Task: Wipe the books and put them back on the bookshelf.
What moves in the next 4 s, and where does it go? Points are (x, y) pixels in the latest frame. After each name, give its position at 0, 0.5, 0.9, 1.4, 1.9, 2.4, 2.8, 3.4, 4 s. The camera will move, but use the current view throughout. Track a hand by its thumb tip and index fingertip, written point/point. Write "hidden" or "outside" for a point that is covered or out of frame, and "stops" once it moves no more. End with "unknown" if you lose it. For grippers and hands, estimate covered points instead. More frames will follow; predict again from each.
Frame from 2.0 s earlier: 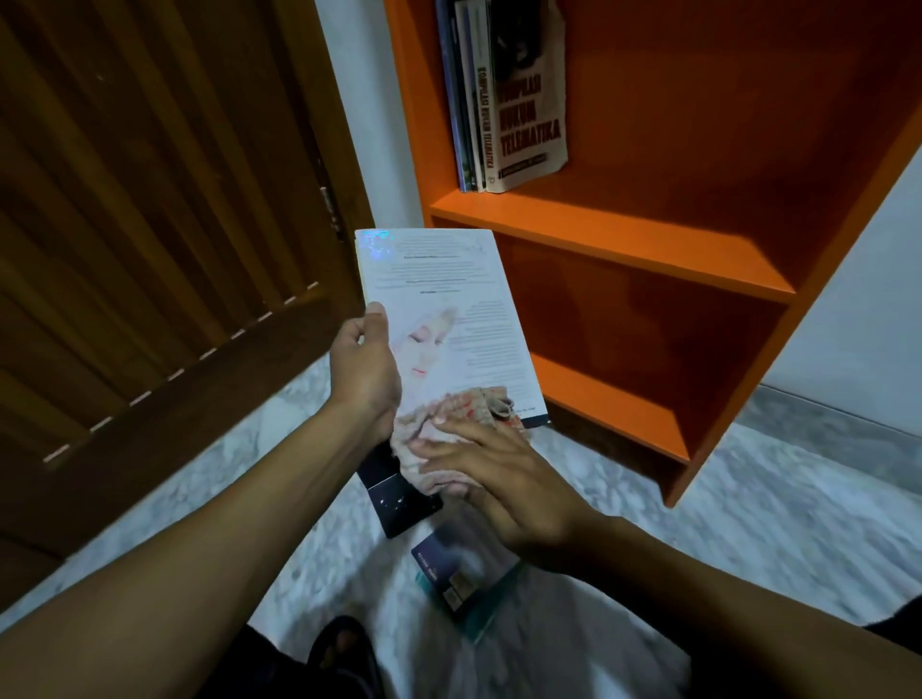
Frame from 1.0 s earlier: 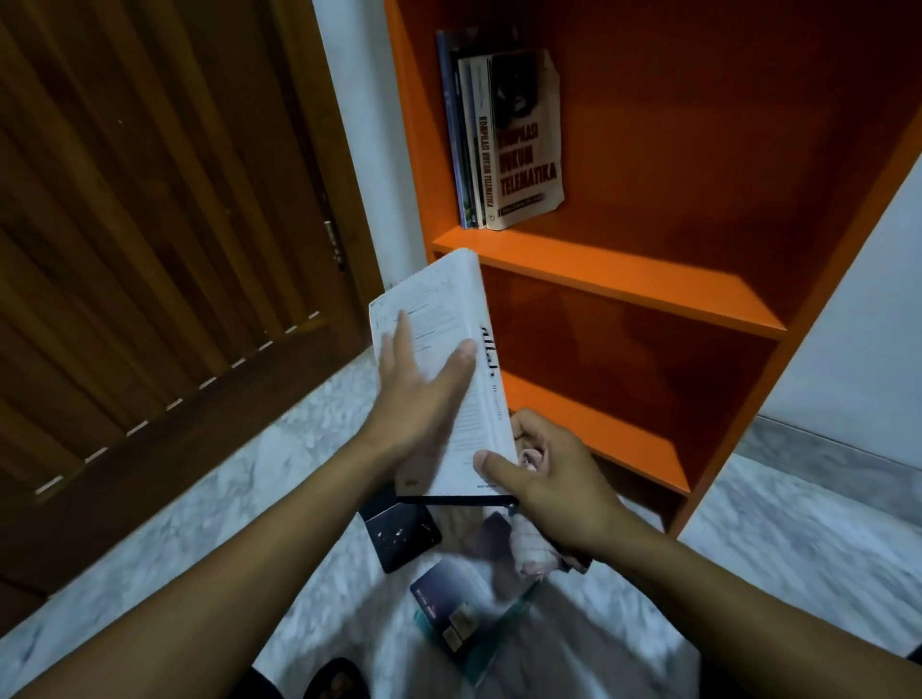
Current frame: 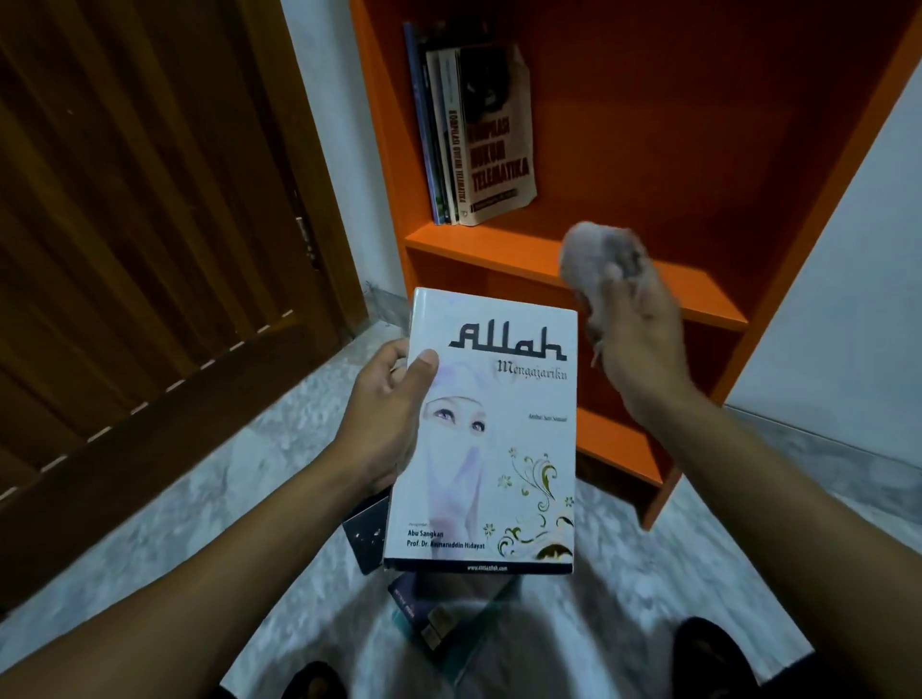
white Allah book: (487, 429) (444, 398) (400, 384) (507, 453) (438, 408) (406, 391) (452, 364) (500, 98) (522, 99)
checkered cloth: (598, 267) (480, 409) (480, 450) (505, 323) (444, 440) (530, 484) (550, 463) (569, 230) (597, 240)
left hand: (429, 352)/(437, 342) (376, 328)/(389, 335) (333, 322)/(346, 329) (463, 354)/(477, 371) (367, 351)/(381, 360) (338, 329)/(349, 335) (381, 300)/(398, 303) (438, 215)/(428, 215) (478, 175)/(474, 170)
right hand: (606, 263)/(601, 236) (497, 442)/(464, 417) (492, 422)/(473, 431) (493, 333)/(484, 295) (441, 472)/(411, 450) (500, 385)/(517, 417) (506, 387)/(499, 367) (578, 133)/(609, 114) (602, 158)/(613, 160)

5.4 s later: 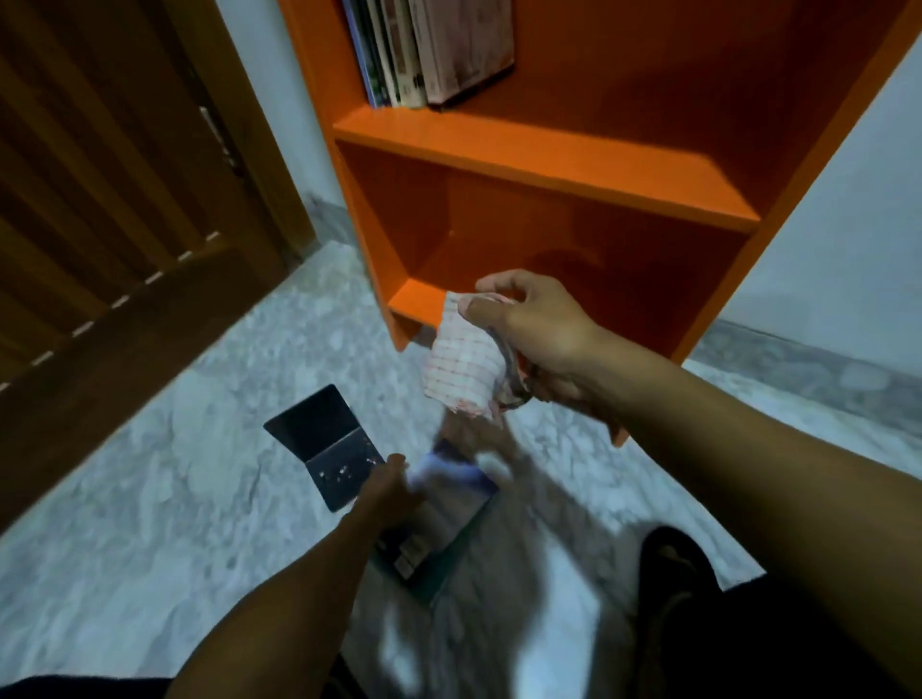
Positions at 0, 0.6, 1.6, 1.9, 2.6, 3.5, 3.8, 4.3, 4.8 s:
checkered cloth: (468, 360) (476, 369) (524, 213) (451, 297) (516, 180) (403, 452) (475, 427) (436, 369) (474, 342)
blue Sang Pemimpi book: (436, 507) (440, 508) (420, 350) (412, 302) (414, 336) (342, 274) (366, 287) (364, 284) (374, 316)
left hand: (425, 489)/(404, 473) (414, 503)/(404, 485) (354, 320)/(376, 337) (348, 299)/(372, 314) (350, 295)/(378, 319) (282, 281)/(302, 282) (296, 286)/(327, 289) (372, 274)/(359, 245) (337, 303)/(336, 280)
right hand: (458, 302)/(473, 289) (468, 320)/(481, 311) (526, 197)/(513, 201) (431, 354)/(414, 298) (523, 162)/(490, 152) (394, 431)/(391, 436) (444, 326)/(425, 339) (403, 382)/(406, 358) (440, 294)/(459, 293)

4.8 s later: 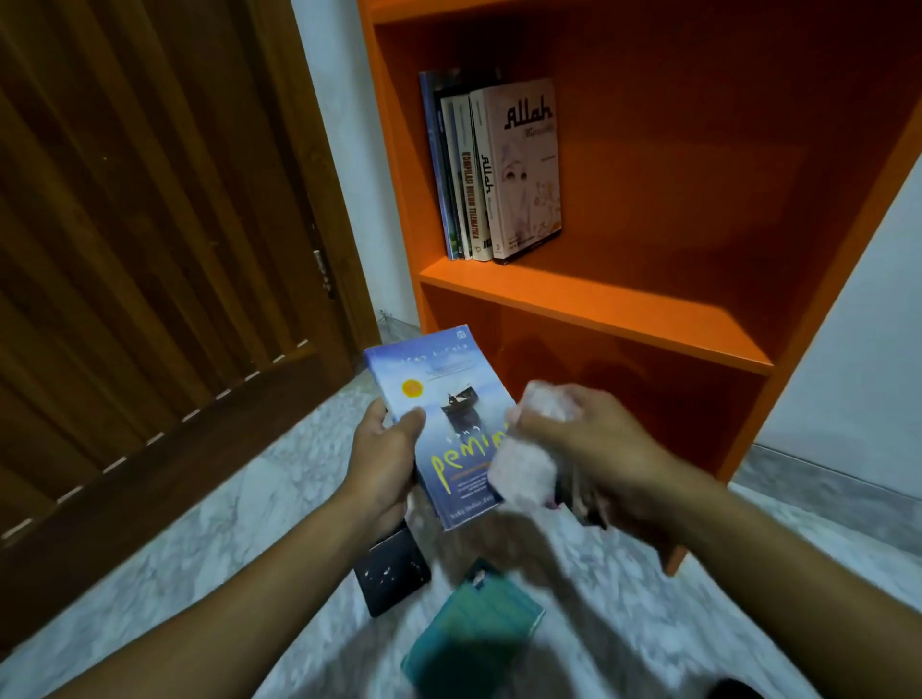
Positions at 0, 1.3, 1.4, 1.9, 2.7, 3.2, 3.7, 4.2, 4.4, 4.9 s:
checkered cloth: (533, 454) (489, 538) (509, 477) (503, 377) (540, 520) (547, 456) (578, 258) (613, 251) (604, 256) (590, 320)
blue Sang Pemimpi book: (449, 425) (421, 419) (433, 432) (499, 473) (433, 403) (484, 366) (522, 187) (544, 179) (539, 180) (538, 193)
left hand: (421, 413)/(421, 394) (374, 380)/(386, 382) (393, 388)/(405, 395) (475, 415)/(486, 416) (377, 372)/(387, 368) (424, 377)/(434, 355) (479, 227)/(468, 222) (517, 219)/(516, 204) (513, 219)/(500, 209) (479, 261)/(470, 254)
right hand: (508, 413)/(521, 412) (470, 474)/(469, 484) (500, 410)/(494, 430) (483, 416)/(480, 361) (508, 432)/(533, 467) (521, 386)/(507, 365) (581, 190)/(607, 163) (622, 185)/(641, 195) (614, 196)/(638, 196) (587, 261)/(592, 260)

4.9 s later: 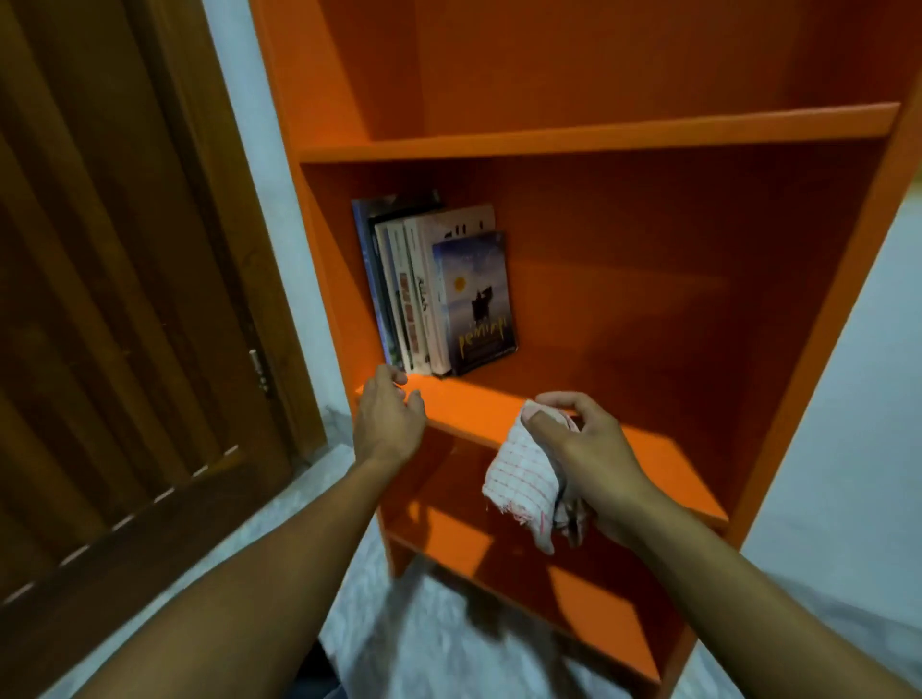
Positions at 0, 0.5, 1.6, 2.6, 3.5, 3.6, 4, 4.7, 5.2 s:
checkered cloth: (530, 476) (500, 648) (504, 666) (532, 694) (504, 503) (491, 530) (437, 677) (482, 518) outside
left hand: (415, 387)/(405, 380) outside/(389, 675) outside (372, 619)/(393, 599) (387, 587)/(425, 566) (383, 572)/(416, 551) (315, 529)/(350, 516) (439, 559)/(464, 564) (306, 540)/(338, 529)
right hand: (523, 410)/(529, 404) (480, 574)/(492, 562) (481, 605)/(495, 598) (488, 645)/(471, 595) (493, 537)/(478, 490) (474, 570)/(450, 527) (453, 673)/(437, 665) (448, 560)/(447, 493) outside

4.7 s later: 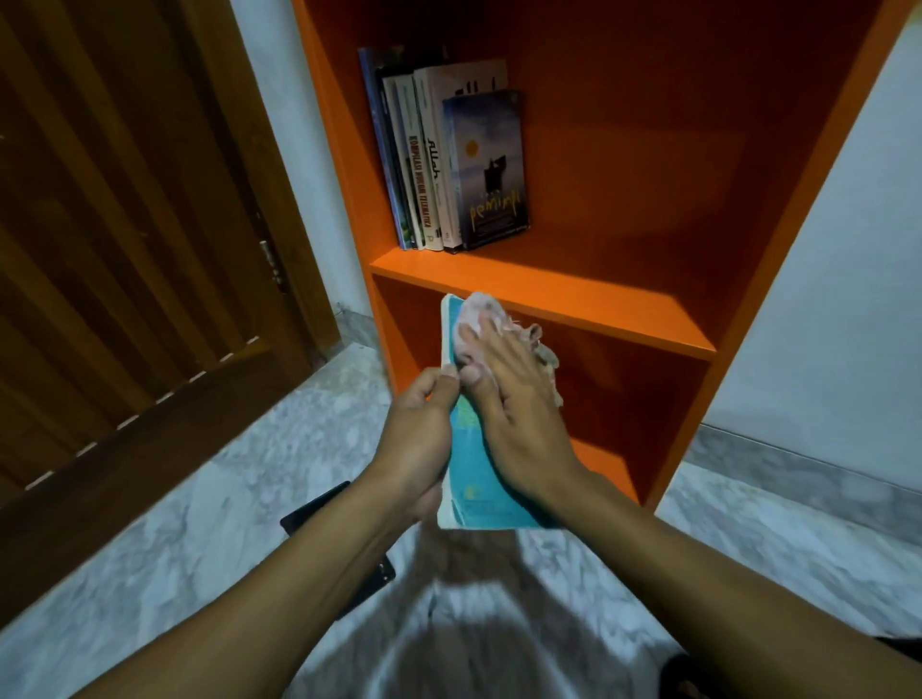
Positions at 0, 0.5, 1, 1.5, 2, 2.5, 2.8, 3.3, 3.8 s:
checkered cloth: (497, 334) (416, 483) (510, 516) (475, 469) (538, 438) (526, 335) (484, 364) (438, 466) (515, 308)
teal Arbitrase Online book: (483, 440) (394, 386) (425, 400) (404, 397) (457, 427) (499, 448) (469, 437) (387, 394) (473, 448)
left hand: (459, 372)/(480, 381) (340, 369)/(367, 365) (364, 367)/(393, 364) (452, 402)/(370, 342) (418, 414)/(419, 386) (452, 405)/(462, 374) (429, 398)/(440, 370) (345, 367)/(360, 353) (438, 391)/(455, 371)
right hand: (468, 362)/(465, 319) (431, 488)/(405, 488) (479, 444)/(471, 439) (452, 473)/(458, 450) (519, 393)/(514, 399) (521, 342)/(501, 323) (484, 399)/(469, 362) (474, 498)/(431, 462) (517, 308)/(501, 284)

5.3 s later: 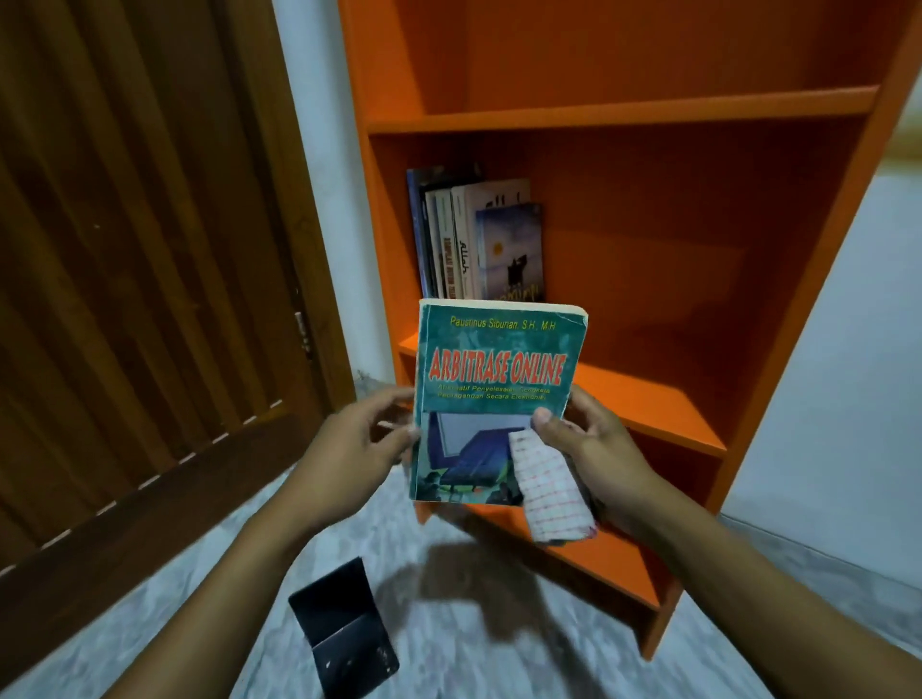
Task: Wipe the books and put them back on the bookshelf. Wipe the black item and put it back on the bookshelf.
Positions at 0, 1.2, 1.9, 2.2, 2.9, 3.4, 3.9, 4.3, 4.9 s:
checkered cloth: (552, 487) (598, 365) (482, 468) (449, 530) (479, 519) (515, 439) (491, 436) (423, 552) (526, 428)
teal Arbitrase Online book: (493, 404) (525, 263) stops
black L-shaped bookend: (343, 628) (343, 628) (343, 628) (343, 628) (359, 575) (441, 552) (573, 562) (482, 500) (490, 500)
left hand: (417, 419)/(435, 390) (500, 307)/(490, 298) (354, 456)/(344, 440) (304, 587)/(287, 557) (323, 528)/(325, 539) (355, 461)/(370, 464) (442, 453)/(462, 455) (378, 426)/(395, 426) (426, 433)/(436, 427)
right hand: (534, 414)/(523, 390) (602, 299)/(620, 288) (478, 423)/(473, 435) (465, 485)/(451, 492) (488, 490)/(468, 498) (543, 410)/(518, 411) (463, 465)/(472, 410) (432, 536)/(411, 525) (509, 432)/(531, 409)

